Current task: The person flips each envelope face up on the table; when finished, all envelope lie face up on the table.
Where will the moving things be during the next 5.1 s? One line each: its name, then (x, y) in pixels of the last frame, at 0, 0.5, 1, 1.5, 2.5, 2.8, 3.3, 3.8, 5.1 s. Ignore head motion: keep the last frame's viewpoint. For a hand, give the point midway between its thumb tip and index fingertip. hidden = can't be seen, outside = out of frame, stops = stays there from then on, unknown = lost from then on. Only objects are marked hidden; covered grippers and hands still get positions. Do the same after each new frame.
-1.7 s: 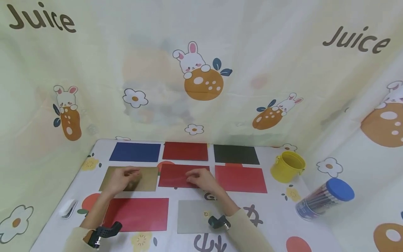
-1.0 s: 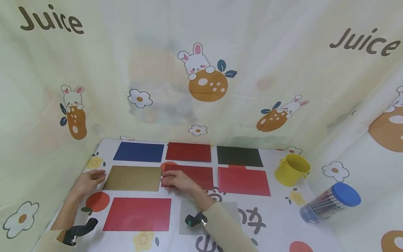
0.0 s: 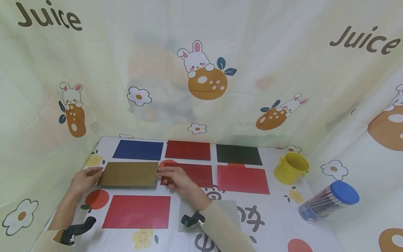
gold envelope: (129, 174) (148, 165) (174, 162) (190, 165) (185, 165) (183, 164) (180, 160) (182, 166) (133, 173)
left hand: (112, 169) (130, 161) (156, 158) (170, 162) (166, 162) (164, 162) (161, 162) (164, 164) (116, 169)
right hand: (168, 170) (186, 164) (211, 161) (224, 160) (220, 163) (218, 163) (215, 162) (216, 163) (169, 170)

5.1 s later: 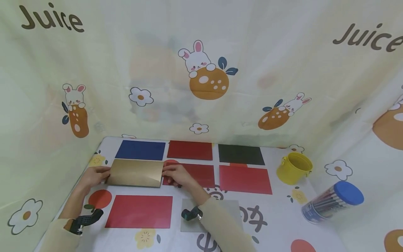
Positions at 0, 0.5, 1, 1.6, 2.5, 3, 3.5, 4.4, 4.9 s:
bright red envelope: (245, 180) (245, 180) (245, 180) (245, 180) (245, 180) (243, 179) (244, 180) (238, 174) (236, 175)
left hand: (119, 169) (116, 172) (118, 170) (171, 167) (220, 174) (226, 177) (227, 178) (218, 169) (216, 169)
right hand: (171, 170) (169, 171) (171, 169) (221, 165) (277, 178) (275, 180) (276, 181) (272, 174) (270, 173)

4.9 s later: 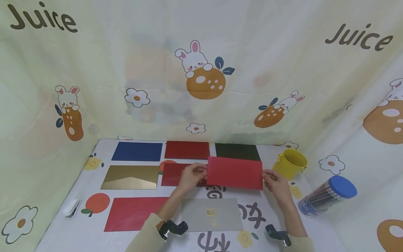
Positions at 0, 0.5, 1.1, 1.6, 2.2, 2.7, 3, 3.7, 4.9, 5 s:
bright red envelope: (235, 173) (233, 175) (233, 173) (239, 169) (241, 176) (241, 178) (241, 178) (242, 180) stops
left hand: (214, 168) (211, 168) (210, 167) (218, 170) (222, 172) (223, 176) (223, 177) (223, 177) (186, 155) (179, 153)
right hand: (267, 170) (267, 170) (265, 172) (270, 172) (272, 176) (271, 178) (270, 178) (270, 178) (234, 154) (227, 152)

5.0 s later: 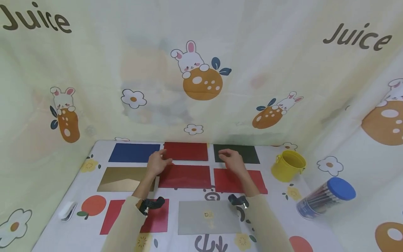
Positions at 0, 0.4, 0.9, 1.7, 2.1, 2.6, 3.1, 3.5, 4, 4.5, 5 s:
left hand: (177, 154) (172, 153) (171, 152) (171, 147) (170, 146) (171, 150) (172, 152) (171, 153) (172, 154) (172, 154) (165, 153)
right hand: (226, 153) (214, 152) (214, 151) (217, 148) (217, 147) (217, 150) (218, 150) (217, 152) (216, 155) (216, 155) (207, 152)

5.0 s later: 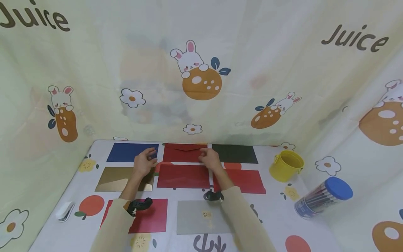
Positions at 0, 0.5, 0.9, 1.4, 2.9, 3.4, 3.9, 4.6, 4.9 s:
left hand: (163, 153) (132, 152) (123, 158) (120, 156) (123, 151) (117, 149) (120, 152) (121, 159) (120, 159)
right hand: (206, 152) (175, 156) (166, 158) (167, 156) (175, 150) (173, 149) (170, 150) (166, 152) (166, 155)

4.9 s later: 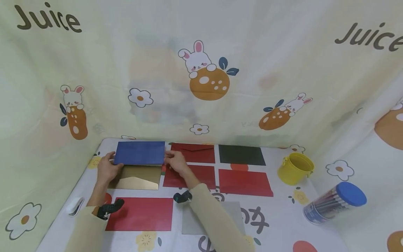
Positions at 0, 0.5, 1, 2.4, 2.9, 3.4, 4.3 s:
left hand: (127, 157) (126, 158) (127, 155) (223, 158) (228, 160) (227, 157) (224, 156)
right hand: (173, 154) (172, 156) (173, 156) (264, 155) stops

